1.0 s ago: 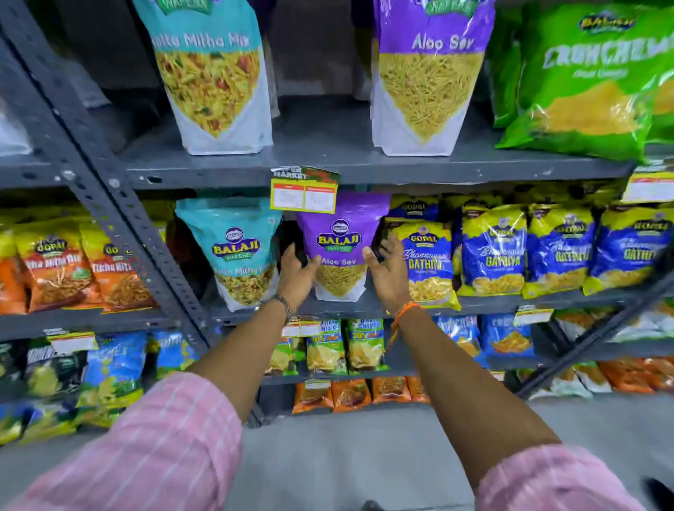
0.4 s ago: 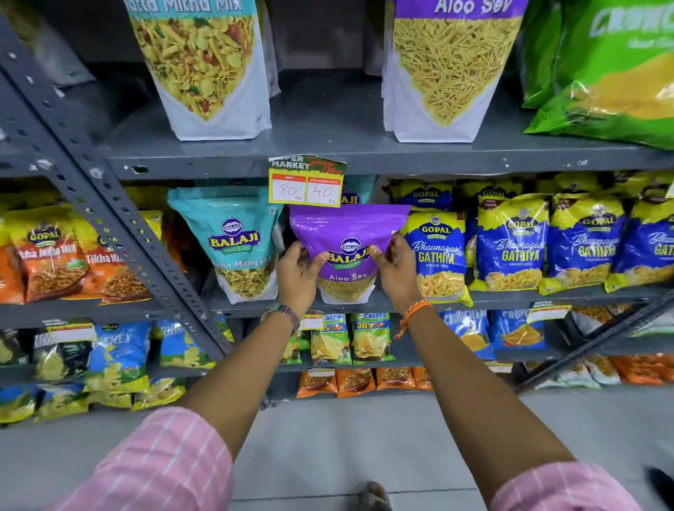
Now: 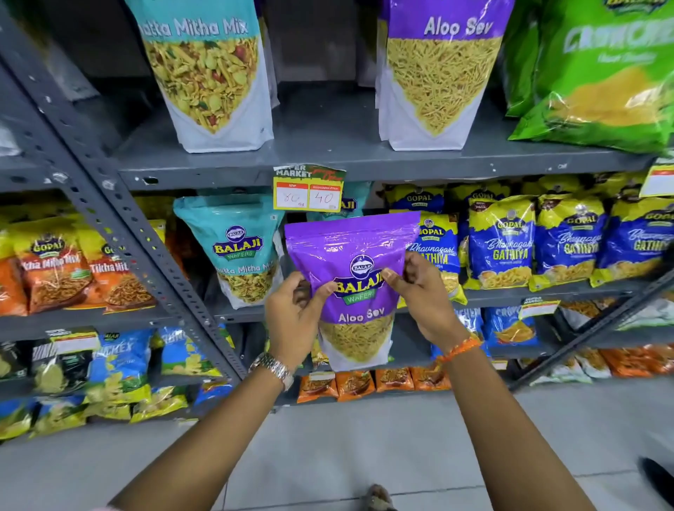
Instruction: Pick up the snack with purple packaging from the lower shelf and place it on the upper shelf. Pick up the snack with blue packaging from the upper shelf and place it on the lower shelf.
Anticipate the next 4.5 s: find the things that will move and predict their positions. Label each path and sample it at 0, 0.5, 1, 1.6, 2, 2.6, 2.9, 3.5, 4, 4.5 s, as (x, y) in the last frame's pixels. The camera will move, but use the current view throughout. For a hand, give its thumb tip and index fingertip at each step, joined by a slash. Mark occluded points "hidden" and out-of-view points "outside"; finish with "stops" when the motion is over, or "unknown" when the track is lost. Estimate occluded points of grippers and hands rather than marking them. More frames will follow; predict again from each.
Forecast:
purple Balaji Aloo Sev pouch: (355, 288) (335, 117) outside (308, 11) stops
teal Balaji Khatta Mitha Mix pouch: (206, 53) (206, 53) (206, 53) (206, 53) (212, 31) (186, 42) (172, 35) (152, 25) (171, 155) (311, 305)
left hand: (333, 283)/(320, 289) (280, 56)/(276, 80) outside outside (194, 69)/(162, 60) (151, 92)/(107, 77) (122, 88)/(76, 71) (131, 95)/(61, 99) (157, 257)/(105, 224) (299, 362)/(272, 338)
right hand: (385, 272)/(384, 262) (382, 67)/(383, 53) outside outside (204, 107)/(221, 57) (187, 108)/(211, 64) (161, 98)/(188, 56) (193, 109)/(190, 64) (207, 241)/(220, 182) (324, 359)/(343, 327)

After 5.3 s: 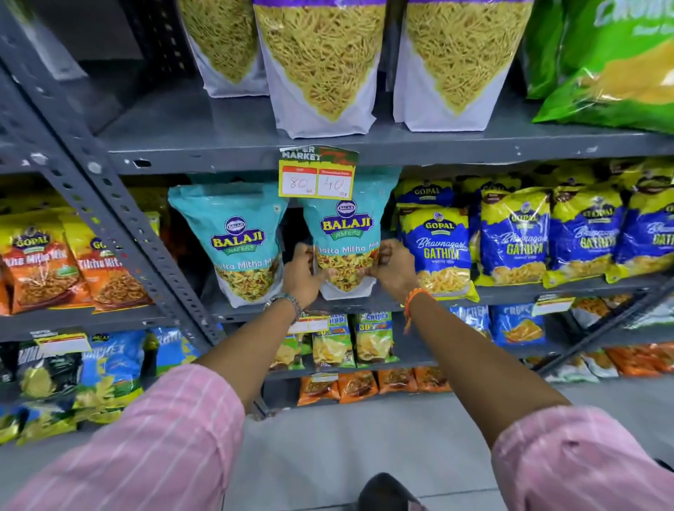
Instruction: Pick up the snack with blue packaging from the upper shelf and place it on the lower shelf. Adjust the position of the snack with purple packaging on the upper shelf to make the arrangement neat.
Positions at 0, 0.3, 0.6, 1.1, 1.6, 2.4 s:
purple Balaji Aloo Sev pouch: (322, 37) (322, 37) (322, 37) (322, 37) (329, 1) (227, 13)
left hand: (332, 269)/(312, 253) (326, 273)/(309, 254) (328, 271)/(308, 251) (262, 157)/(235, 133) (324, 57)/(276, 32) (201, 81)/(163, 32)
right hand: (359, 274)/(377, 255) (358, 276)/(375, 257) (356, 273)/(377, 249) (377, 124)/(408, 103) (322, 59)/(334, 4) (213, 70)/(255, 42)

